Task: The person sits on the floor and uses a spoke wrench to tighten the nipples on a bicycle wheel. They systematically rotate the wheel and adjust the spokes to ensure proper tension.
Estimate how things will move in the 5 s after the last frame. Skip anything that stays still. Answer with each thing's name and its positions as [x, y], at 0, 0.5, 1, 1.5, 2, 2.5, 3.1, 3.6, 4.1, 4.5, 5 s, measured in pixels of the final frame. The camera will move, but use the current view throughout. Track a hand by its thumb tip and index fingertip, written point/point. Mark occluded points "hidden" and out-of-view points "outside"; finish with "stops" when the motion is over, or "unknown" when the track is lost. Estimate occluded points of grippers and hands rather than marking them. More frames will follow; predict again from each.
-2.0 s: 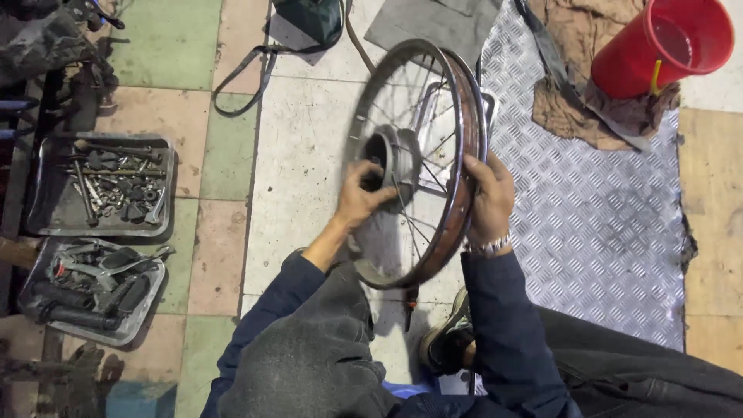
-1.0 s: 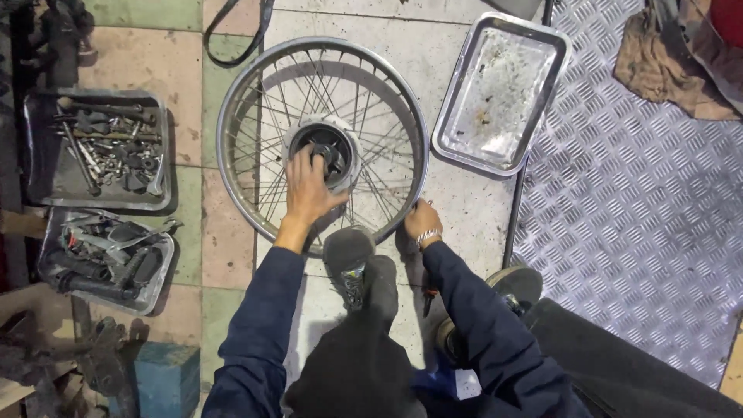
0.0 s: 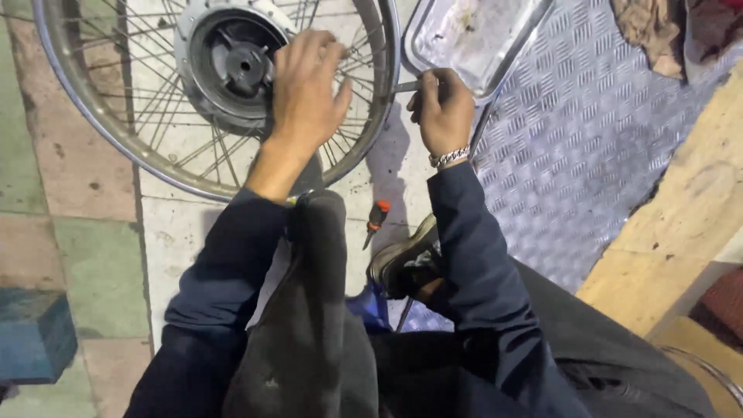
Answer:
spoked metal wheel: [232, 60] [232, 49] [230, 50] [232, 49] [231, 52] [236, 52] stops
small metal spoke wrench: [411, 86] [393, 60] [393, 45] [394, 47] [391, 58] [391, 63] [381, 102] [399, 105] [399, 69] [398, 65] [388, 44]
left hand: [350, 83]/[345, 56] [354, 54]/[358, 46] [350, 56]/[358, 44] [367, 57]/[363, 43] [376, 59]/[367, 53] [376, 61]/[366, 53] [377, 66]/[372, 58] [376, 64]/[370, 64] [381, 65]/[372, 59] [378, 65]/[371, 58] [371, 63]/[371, 55]
right hand: [428, 74]/[420, 84] [405, 50]/[400, 52] [396, 27]/[402, 31] [396, 25]/[403, 29] [396, 36]/[412, 59] [405, 46]/[407, 76] [379, 101]/[382, 124] [397, 111]/[398, 123] [410, 59]/[419, 81] [410, 52]/[421, 78] [396, 19]/[404, 46]

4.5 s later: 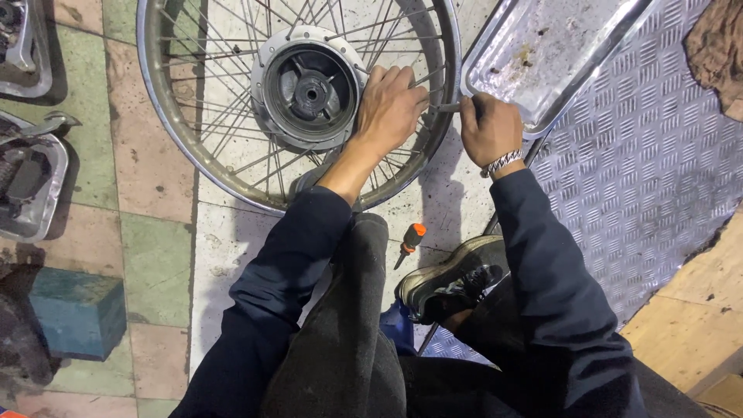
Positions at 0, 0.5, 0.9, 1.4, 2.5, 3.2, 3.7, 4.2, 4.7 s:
small metal spoke wrench: [452, 108] [443, 85] [444, 107] [448, 93] [469, 121] [456, 100] [446, 94] [446, 102] [452, 115]
left hand: [431, 105]/[425, 98] [425, 104]/[425, 96] [430, 102]/[426, 95] [429, 105]/[424, 97] [430, 105]/[423, 105] [422, 112]/[440, 96] [427, 107]/[435, 98] [424, 106]/[430, 107] [432, 105]/[433, 107]
right hand: [465, 96]/[473, 122] [454, 64]/[458, 88] [433, 121]/[434, 140] [456, 70]/[465, 98] [463, 128]/[465, 129] [467, 87]/[466, 104] [458, 80]/[469, 101] [454, 89]/[464, 102] [449, 123]/[449, 140]

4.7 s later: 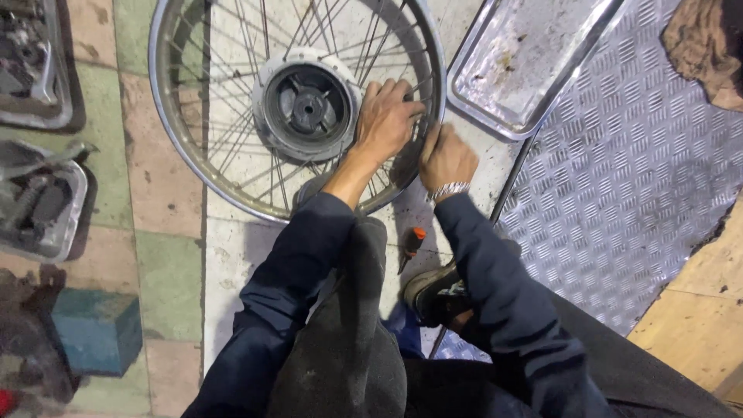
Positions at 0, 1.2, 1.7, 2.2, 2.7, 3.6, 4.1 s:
small metal spoke wrench: [438, 120] [414, 147] [449, 122] [439, 105] [431, 117] [415, 153] [418, 151]
left hand: [419, 111]/[420, 113] [418, 126]/[419, 120] [415, 114]/[419, 113] [415, 113]/[417, 111] [414, 110]/[417, 111] [424, 135]/[412, 120] [427, 133]/[417, 119]
right hand: [436, 127]/[437, 143] [405, 161]/[412, 171] [457, 116]/[455, 116] [446, 93]/[455, 86] [438, 115]/[450, 103] [405, 161]/[411, 156] [413, 154]/[418, 160]

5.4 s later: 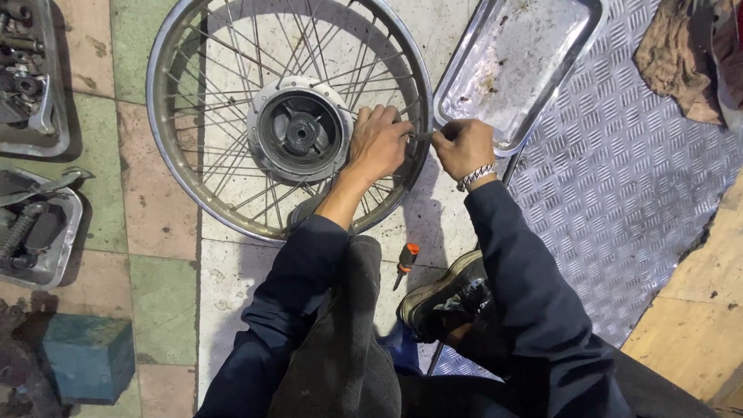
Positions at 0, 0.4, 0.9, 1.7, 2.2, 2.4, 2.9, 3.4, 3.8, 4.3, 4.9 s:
small metal spoke wrench: [426, 136] [421, 139] [404, 173] [430, 163] [421, 149] [417, 146] [418, 144] [413, 151] [416, 160] [416, 178] [420, 160]
left hand: [406, 134]/[409, 133] [404, 134]/[408, 132] [405, 127]/[401, 109] [399, 162]/[404, 163] [400, 158]/[404, 159] [396, 162]/[401, 162] [399, 158]/[404, 158] [392, 160]/[394, 170] [401, 158]/[404, 159] [402, 161]/[403, 166] [401, 162]/[400, 168]
right hand: [434, 134]/[438, 139] [422, 152]/[434, 155] [399, 183]/[402, 192] [437, 160]/[437, 156] [430, 145]/[427, 139] [424, 141]/[422, 136] [422, 148]/[422, 136] [419, 155]/[430, 151] [420, 171]/[427, 166] [414, 185]/[421, 185] [423, 161]/[433, 169]

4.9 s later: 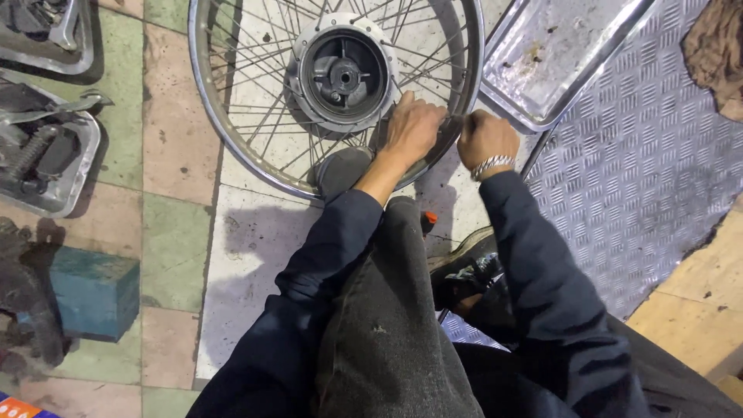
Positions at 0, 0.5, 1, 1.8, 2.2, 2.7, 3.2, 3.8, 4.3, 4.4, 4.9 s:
small metal spoke wrench: [460, 118] [447, 105] [448, 110] [448, 143] [462, 116] [455, 116] [454, 111] [453, 134] [458, 135] [464, 120] [463, 112]
left hand: [444, 116]/[441, 123] [428, 120]/[429, 131] [431, 113]/[429, 132] [443, 117]/[438, 123] [442, 118]/[440, 123] [426, 117]/[435, 127] [426, 118]/[431, 132] [441, 120]/[439, 126] [444, 118]/[439, 124] [444, 118]/[439, 123] [441, 118]/[444, 120]
right hand: [463, 120]/[472, 130] [455, 98]/[467, 101] [457, 103]/[469, 118] [444, 157]/[450, 166] [470, 119]/[474, 118] [462, 101]/[475, 112] [462, 101]/[477, 109] [445, 155]/[453, 155] [463, 142]/[468, 148] [471, 124]/[476, 129] [466, 115]/[467, 105]

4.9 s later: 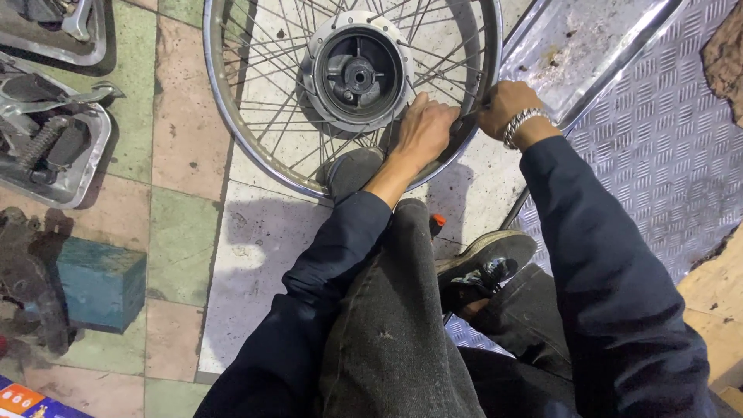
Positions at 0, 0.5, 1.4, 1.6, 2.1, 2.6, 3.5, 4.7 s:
small metal spoke wrench: [475, 111] [465, 133] [479, 113] [474, 107] [456, 140] [475, 147] [484, 141] [481, 122]
left hand: [453, 117]/[456, 119] [453, 118]/[451, 126] [454, 116]/[453, 118] [441, 112]/[452, 119] [453, 118]/[452, 122] [474, 115]/[467, 122] [475, 115]/[470, 122] [455, 95]/[453, 105]
right hand: [479, 115]/[480, 105] [466, 151]/[474, 153] [491, 115]/[490, 113] [480, 102]/[490, 105] [447, 162]/[457, 163] [472, 152]/[465, 164] [483, 147]/[474, 156] [479, 119]/[496, 138]

